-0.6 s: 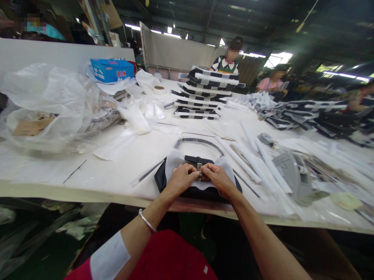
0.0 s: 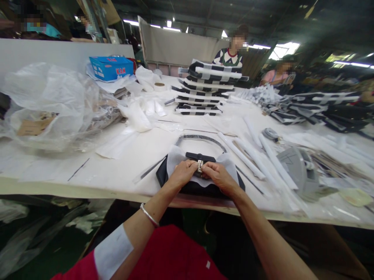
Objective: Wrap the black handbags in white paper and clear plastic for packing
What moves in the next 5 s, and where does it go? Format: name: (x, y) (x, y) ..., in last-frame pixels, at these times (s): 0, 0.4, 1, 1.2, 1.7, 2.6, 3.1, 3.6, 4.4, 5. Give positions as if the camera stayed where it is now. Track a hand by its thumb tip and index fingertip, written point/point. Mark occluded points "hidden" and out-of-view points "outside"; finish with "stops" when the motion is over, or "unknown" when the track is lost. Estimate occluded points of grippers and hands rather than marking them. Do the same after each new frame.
left hand: (197, 164)/(200, 171) (200, 163)/(200, 171) (198, 175)/(201, 173) (196, 176)/(200, 176) (208, 164)/(206, 169) (203, 162)/(204, 165) unknown
right hand: (201, 166)/(203, 174) (201, 167)/(204, 176) (203, 164)/(204, 172) (205, 163)/(205, 172) (204, 165)/(204, 172) (206, 176)/(201, 169) (203, 168)/(205, 174) stops

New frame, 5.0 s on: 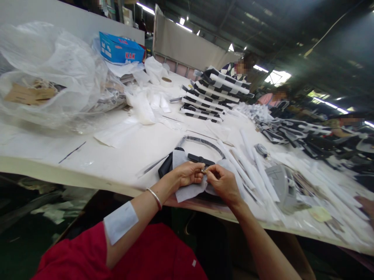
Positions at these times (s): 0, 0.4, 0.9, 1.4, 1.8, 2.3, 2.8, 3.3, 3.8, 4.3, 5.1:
right hand: (208, 172)/(206, 174) (205, 175)/(206, 177) (209, 173)/(210, 176) (206, 175)/(208, 170) (205, 174)/(204, 176) (207, 172)/(205, 175) (210, 171)/(207, 173) (207, 171)/(206, 174) (207, 167)/(206, 170) (205, 168)/(211, 167) (212, 167)/(214, 167)

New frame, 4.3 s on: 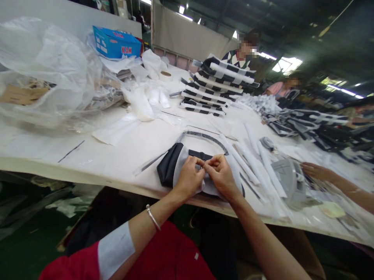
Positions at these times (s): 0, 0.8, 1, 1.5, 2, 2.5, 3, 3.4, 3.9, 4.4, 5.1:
left hand: (203, 169)/(204, 167) (200, 163)/(198, 166) (202, 165)/(200, 167) (198, 162)/(197, 163) (202, 161)/(203, 166) (204, 161)/(203, 168) (204, 162)/(202, 170) (206, 166)/(204, 171) (206, 168)/(202, 169) (205, 161)/(202, 167) (204, 162)/(201, 166)
right hand: (205, 163)/(212, 162) (213, 163)/(215, 162) (203, 166)/(207, 161) (205, 167)/(210, 162) (207, 167)/(211, 162) (204, 169)/(203, 165) (206, 168)/(206, 172) (208, 166)/(208, 168) (208, 165)/(210, 170) (203, 167)/(207, 161) (206, 161)/(204, 163)

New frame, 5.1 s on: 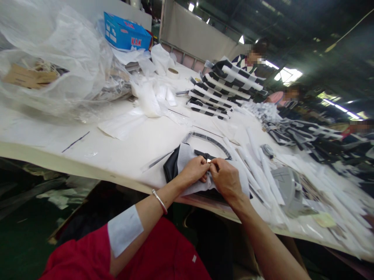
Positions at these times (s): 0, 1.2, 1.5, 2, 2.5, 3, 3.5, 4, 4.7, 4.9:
right hand: (213, 164)/(210, 165) (216, 242)/(198, 228) (222, 205)/(212, 199) (211, 169)/(213, 176) (213, 170)/(218, 175) (216, 181)/(221, 189) (223, 175)/(224, 182) (213, 170)/(217, 175) outside/(196, 228) (227, 223)/(212, 211)

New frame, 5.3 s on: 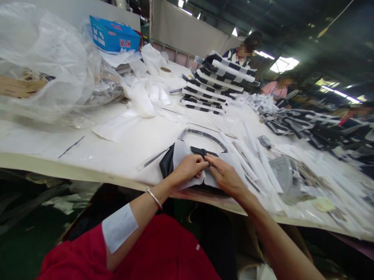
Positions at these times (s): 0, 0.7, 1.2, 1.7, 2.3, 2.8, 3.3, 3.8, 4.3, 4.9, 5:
black handbag with metal clasp and white paper cover: (203, 167) (204, 168) (204, 168) (203, 168) (203, 169) (206, 168) (211, 168) (207, 165) (204, 167) (204, 170) (204, 171)
left hand: (209, 163)/(203, 168) (198, 185)/(204, 180) (198, 186)/(204, 179) (197, 188)/(197, 184) (198, 168)/(197, 170) (124, 149)/(126, 143) (199, 173)/(208, 156) (187, 182)/(205, 177) (200, 184)/(204, 180) stops
right hand: (212, 166)/(203, 157) (208, 171)/(202, 164) (207, 174)/(201, 170) (206, 176)/(201, 174) (204, 175)/(201, 173) (206, 174)/(202, 172) (224, 178)/(217, 170) (225, 154)/(221, 146) (208, 155)/(205, 154) (206, 177)/(200, 178) (208, 179)/(200, 181)

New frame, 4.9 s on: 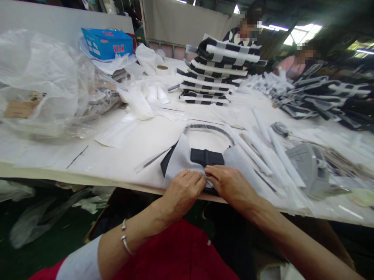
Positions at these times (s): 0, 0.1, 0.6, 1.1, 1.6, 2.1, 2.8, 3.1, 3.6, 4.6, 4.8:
left hand: (200, 185)/(207, 181) (200, 185)/(207, 181) (200, 187)/(206, 180) (202, 189)/(208, 182) (200, 189)/(207, 184) (201, 190)/(207, 187) (200, 191)/(207, 186) (201, 193)/(207, 188) (200, 190)/(208, 186) (191, 161)/(189, 154) (193, 160)/(191, 149)
right hand: (209, 176)/(203, 178) (211, 178)/(203, 181) (210, 173)/(206, 181) (210, 177)/(204, 178) (211, 176)/(209, 182) (205, 175)/(209, 177) (207, 176)/(210, 178) (210, 184)/(218, 193) (208, 178)/(208, 181) (225, 174)/(224, 170) (224, 190)/(223, 174)

